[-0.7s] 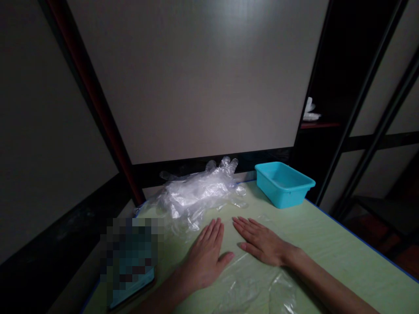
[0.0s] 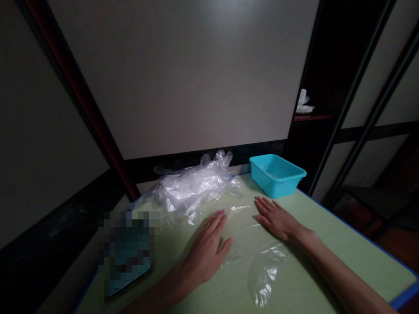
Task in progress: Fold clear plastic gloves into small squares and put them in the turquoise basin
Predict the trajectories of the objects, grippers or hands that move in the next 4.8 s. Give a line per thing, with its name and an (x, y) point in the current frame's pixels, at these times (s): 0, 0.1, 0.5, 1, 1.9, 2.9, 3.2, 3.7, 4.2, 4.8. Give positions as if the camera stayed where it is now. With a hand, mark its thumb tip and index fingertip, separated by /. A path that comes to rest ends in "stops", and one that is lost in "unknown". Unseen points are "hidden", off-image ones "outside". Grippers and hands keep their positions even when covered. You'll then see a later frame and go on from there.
clear plastic glove: (249, 242) (248, 242) (249, 240) (251, 241) (248, 243) (246, 252) (249, 255) (246, 254) (243, 249) (241, 248)
left hand: (228, 237)/(227, 215) (231, 240)/(229, 217) (235, 249)/(229, 222) (248, 276)/(255, 241) outside/(292, 313) outside (224, 235)/(227, 214) (216, 217)/(220, 211) (222, 211)/(222, 206) (216, 205)/(216, 202)
right hand: (254, 216)/(253, 200) (249, 217)/(248, 200) (237, 237)/(231, 215) (260, 229)/(253, 208) (249, 252)/(241, 223) (262, 241)/(250, 218) (261, 239)/(250, 223) (268, 213)/(263, 212) (251, 209)/(249, 207) (260, 212)/(258, 214)

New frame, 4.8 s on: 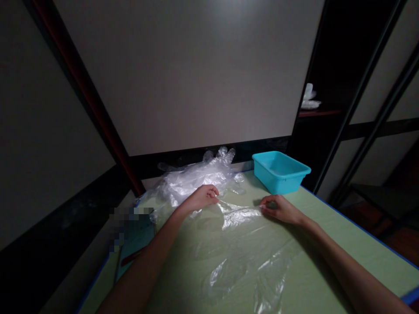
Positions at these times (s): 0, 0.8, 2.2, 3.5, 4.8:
clear plastic glove: (244, 244) (223, 204) (235, 252) (241, 247) (248, 246)
left hand: (218, 202)/(218, 198) (200, 180)/(202, 178) (210, 225)/(216, 214) (225, 218)/(232, 208) (231, 224)/(234, 209)
right hand: (263, 209)/(260, 211) (260, 186)/(260, 187) (233, 235)/(232, 212) (237, 229)/(236, 207) (262, 224)/(259, 205)

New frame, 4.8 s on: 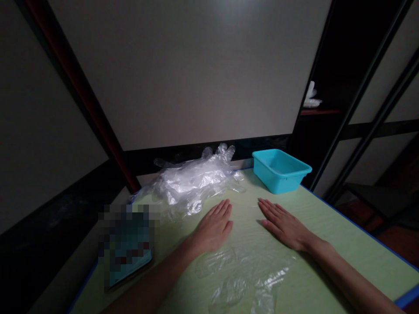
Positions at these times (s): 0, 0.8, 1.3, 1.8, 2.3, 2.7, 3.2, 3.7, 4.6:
left hand: (231, 222)/(233, 207) (226, 215)/(228, 201) (227, 216)/(226, 201) (227, 217)/(226, 201) (233, 230)/(232, 210) (219, 246)/(218, 223) (229, 263)/(219, 223) (228, 269)/(219, 223) unknown

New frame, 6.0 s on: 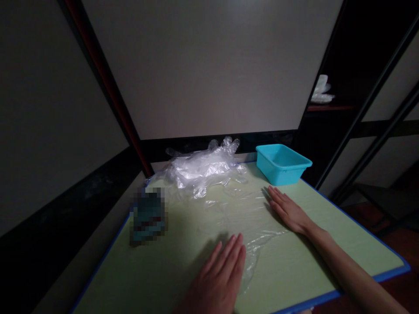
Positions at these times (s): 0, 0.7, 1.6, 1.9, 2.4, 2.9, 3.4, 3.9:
clear plastic glove: (246, 223) (242, 223) (241, 225) (239, 226) (239, 225) (239, 228) stops
left hand: (239, 290)/(244, 248) (236, 290)/(250, 269) (233, 287)/(247, 262) (223, 288)/(237, 264) (229, 298)/(242, 276) (228, 310)/(243, 286) outside/(236, 280) outside/(238, 282)
right hand: (270, 203)/(267, 189) (236, 236)/(228, 213) (284, 213)/(277, 199) (276, 255)/(265, 224) outside/(232, 253) (284, 291)/(269, 240) (277, 267)/(262, 261) (250, 292)/(239, 283)

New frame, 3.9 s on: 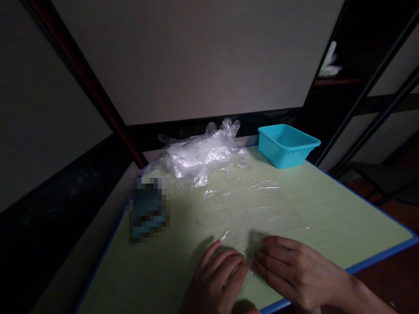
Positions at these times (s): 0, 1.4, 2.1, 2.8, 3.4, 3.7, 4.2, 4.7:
left hand: (265, 313)/(253, 269) (246, 259)/(248, 230) (253, 278)/(259, 244) (254, 277)/(255, 242) (253, 278)/(258, 245) stops
right hand: (266, 278)/(252, 270) (283, 247)/(262, 226) (281, 267)/(266, 240) (280, 267)/(266, 243) (271, 287)/(254, 244) (286, 278)/(269, 241) (311, 262)/(296, 230) (278, 281)/(263, 241)

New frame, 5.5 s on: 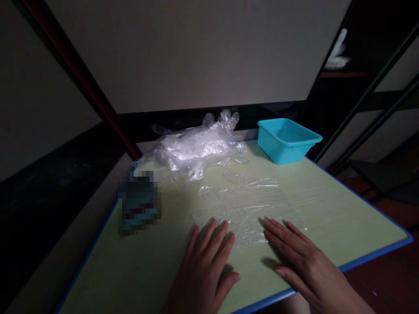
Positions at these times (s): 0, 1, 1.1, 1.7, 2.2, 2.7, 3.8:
clear plastic glove: (245, 209) (246, 209) (246, 209) (245, 210) (243, 213) (234, 224) (233, 217)
left hand: (228, 268)/(236, 237) (237, 275)/(244, 243) (236, 275)/(244, 243) (224, 259)/(229, 238) (214, 261)/(221, 248) (208, 253)/(216, 232) (225, 182)/(224, 183)
right hand: (276, 268)/(263, 234) (275, 270)/(262, 237) (275, 268)/(263, 237) (277, 266)/(264, 233) (273, 268)/(260, 237) (271, 253)/(256, 222) (251, 220)/(241, 210)

